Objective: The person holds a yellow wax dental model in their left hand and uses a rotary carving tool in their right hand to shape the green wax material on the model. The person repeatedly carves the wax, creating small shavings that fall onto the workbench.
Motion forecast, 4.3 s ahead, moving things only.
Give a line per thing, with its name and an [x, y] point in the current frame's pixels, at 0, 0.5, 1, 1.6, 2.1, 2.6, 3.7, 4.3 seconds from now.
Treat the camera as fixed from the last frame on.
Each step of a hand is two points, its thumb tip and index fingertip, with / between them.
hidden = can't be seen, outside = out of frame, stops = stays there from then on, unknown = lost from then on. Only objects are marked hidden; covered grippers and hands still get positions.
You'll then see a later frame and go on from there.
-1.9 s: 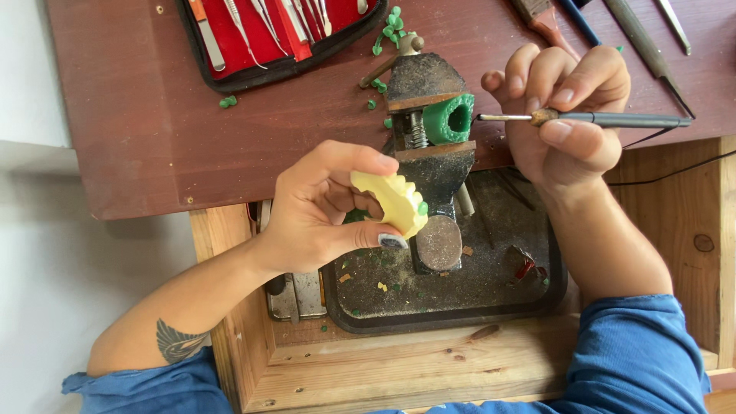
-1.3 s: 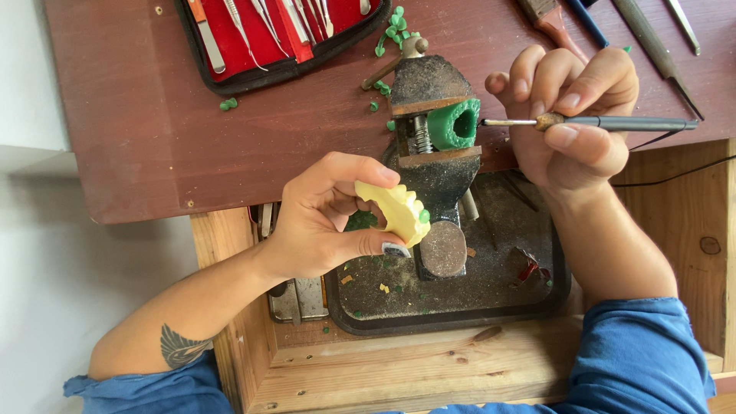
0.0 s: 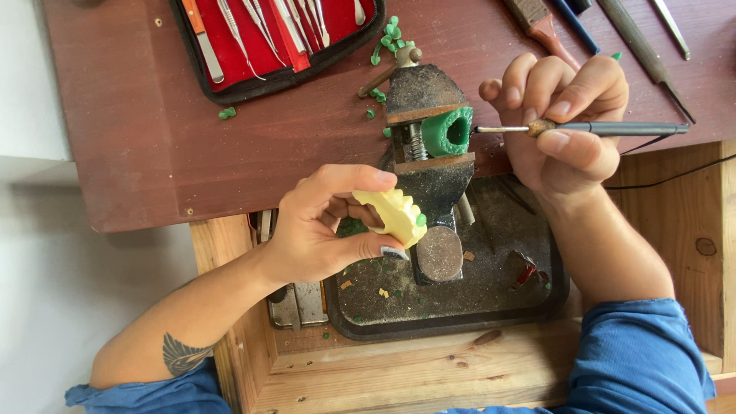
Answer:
gray pen-shaped wax carving tool: [582, 129] [583, 128] [581, 129] [582, 128] [581, 128] [581, 128] [558, 226] [554, 226]
left hand: [392, 246]/[385, 183] [390, 253]/[383, 180] [389, 253]/[378, 182] [391, 256]/[378, 182] [391, 259]/[381, 185] stops
right hand: [545, 139]/[566, 115] [546, 139]/[567, 115] [544, 138]/[567, 116] [541, 141]/[566, 115] [543, 140]/[565, 116] [543, 139]/[566, 117] [497, 242]/[524, 228] [498, 242]/[524, 228]

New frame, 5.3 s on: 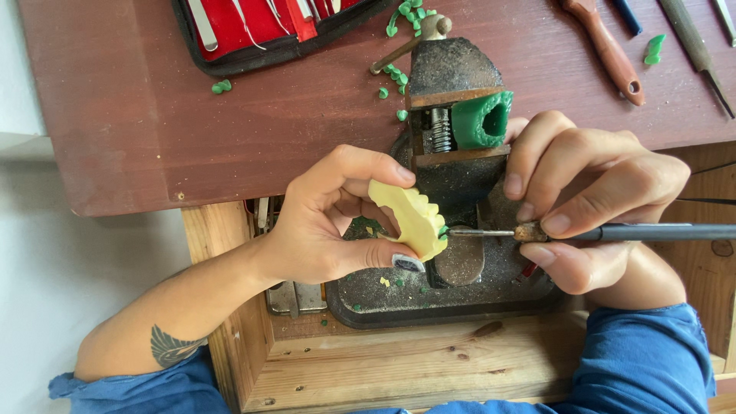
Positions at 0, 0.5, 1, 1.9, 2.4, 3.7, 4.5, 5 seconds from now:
gray pen-shaped wax carving tool: [598, 232] [599, 232] [600, 230] [601, 227] [602, 225] [625, 131] stops
right hand: [531, 248]/[560, 230] [530, 246]/[560, 232] [536, 243]/[560, 229] [534, 239]/[557, 223] [535, 238]/[559, 219] [591, 145]/[613, 111] stops

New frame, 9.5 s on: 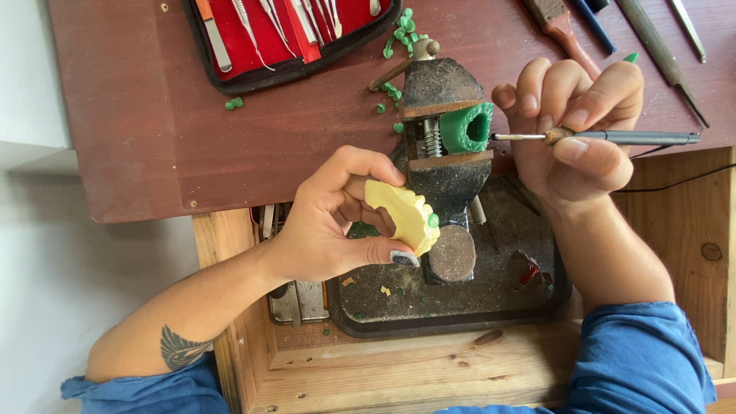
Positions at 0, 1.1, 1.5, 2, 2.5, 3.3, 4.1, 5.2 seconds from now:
gray pen-shaped wax carving tool: [595, 137] [585, 226] [575, 227] [572, 230] [572, 229] [570, 230] [572, 229] [597, 207]
left hand: [401, 256]/[393, 185] [383, 249]/[391, 184] [386, 240]/[395, 187] [385, 239]/[395, 186] [388, 241]/[394, 187] [386, 241]/[396, 187] [386, 241]/[396, 187] [383, 249]/[397, 189]
right hand: [563, 147]/[582, 122] [522, 245]/[550, 232] [511, 248]/[538, 234] [510, 248]/[532, 237] [507, 250]/[531, 238] [507, 250]/[530, 235] [509, 247]/[534, 233] [551, 233]/[573, 202]

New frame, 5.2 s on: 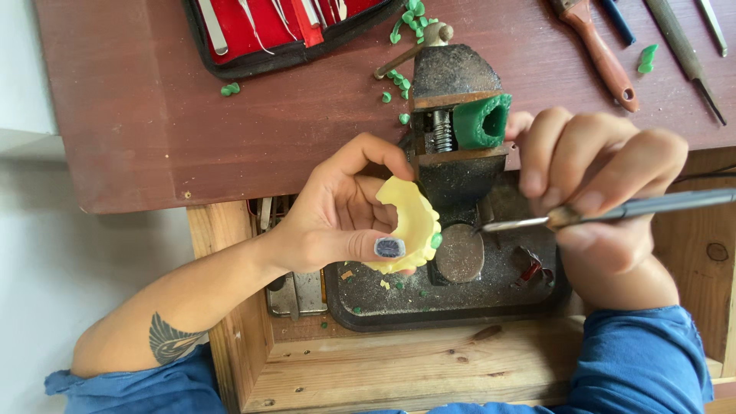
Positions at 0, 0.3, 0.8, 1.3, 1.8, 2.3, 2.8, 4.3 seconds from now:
yellow dental model: [413, 223] [411, 226] [403, 235] [403, 225] [404, 214] [401, 220] [400, 223] [407, 211]
gray pen-shaped wax carving tool: [621, 212] [637, 137] [636, 125] [633, 129] [623, 132] stops
left hand: [389, 250]/[403, 185] [391, 249]/[400, 184] [377, 261]/[391, 190] [382, 253]/[391, 178] [390, 250]/[386, 174] [388, 254]/[377, 181] [387, 256]/[378, 181] [395, 247]/[386, 174]
right hand: [569, 237]/[595, 205] [609, 154]/[627, 121] [606, 139]/[619, 109] [602, 143]/[615, 113] [585, 147]/[606, 116] [582, 146]/[604, 116] [586, 146]/[609, 114] [582, 142]/[610, 112]

